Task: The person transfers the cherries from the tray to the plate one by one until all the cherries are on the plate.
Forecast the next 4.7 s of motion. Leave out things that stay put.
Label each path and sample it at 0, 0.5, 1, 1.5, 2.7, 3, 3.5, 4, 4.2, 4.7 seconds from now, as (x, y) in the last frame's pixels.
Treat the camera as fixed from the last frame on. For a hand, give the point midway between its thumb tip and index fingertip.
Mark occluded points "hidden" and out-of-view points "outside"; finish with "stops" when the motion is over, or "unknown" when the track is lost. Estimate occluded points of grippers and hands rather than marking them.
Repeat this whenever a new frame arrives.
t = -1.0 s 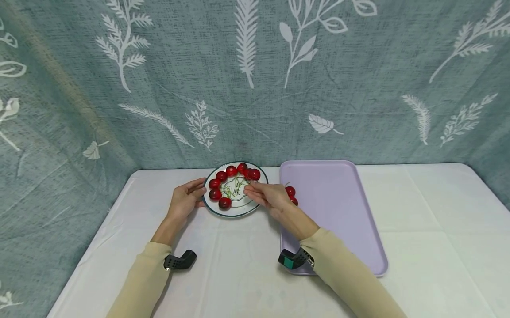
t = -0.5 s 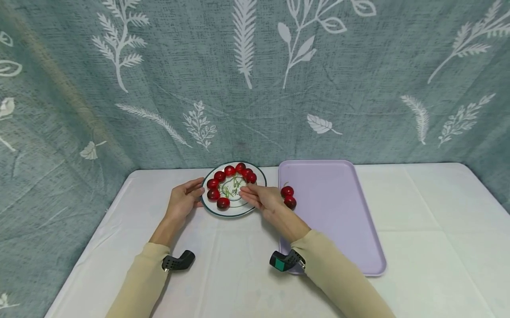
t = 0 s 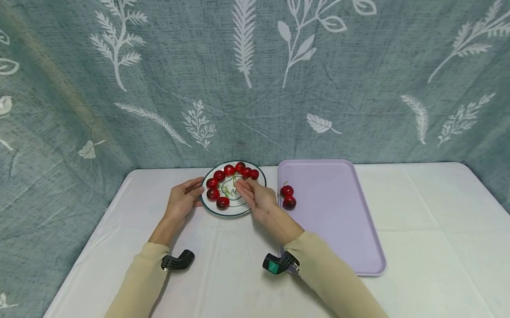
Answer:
red cherry: (289, 202) (289, 202) (289, 202) (289, 202) (289, 202) (289, 202) (292, 201) (295, 199) (296, 198) (299, 192)
right hand: (237, 178) (236, 178) (235, 177) (237, 180) (247, 160) (250, 174) (265, 191) (284, 200) stops

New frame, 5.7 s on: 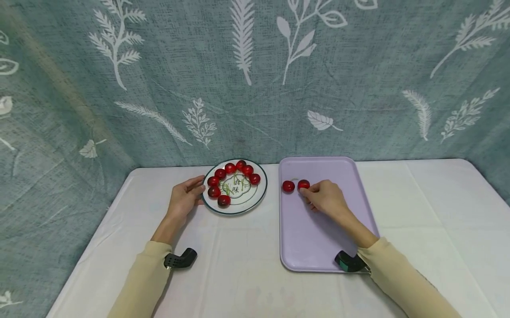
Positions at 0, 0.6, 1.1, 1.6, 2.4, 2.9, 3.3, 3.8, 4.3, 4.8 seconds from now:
red cherry: (304, 185) (298, 179) (283, 188) (272, 190) (249, 199) (235, 203) (231, 205) (235, 202) stops
right hand: (292, 195) (292, 188) (281, 187) (269, 183) (242, 182) (229, 186) (225, 187) (224, 181) (262, 163) (290, 176)

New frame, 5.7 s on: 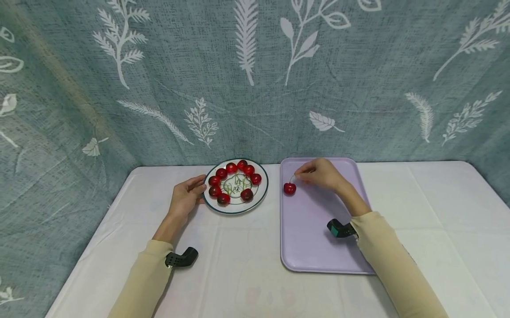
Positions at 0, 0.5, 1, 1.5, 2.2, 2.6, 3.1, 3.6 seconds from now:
red cherry: (289, 188) (278, 185) (266, 187) (253, 193) (247, 194) stops
right hand: (285, 176) (269, 172) (255, 172) (241, 177) (232, 178) (231, 179) (239, 174) unknown

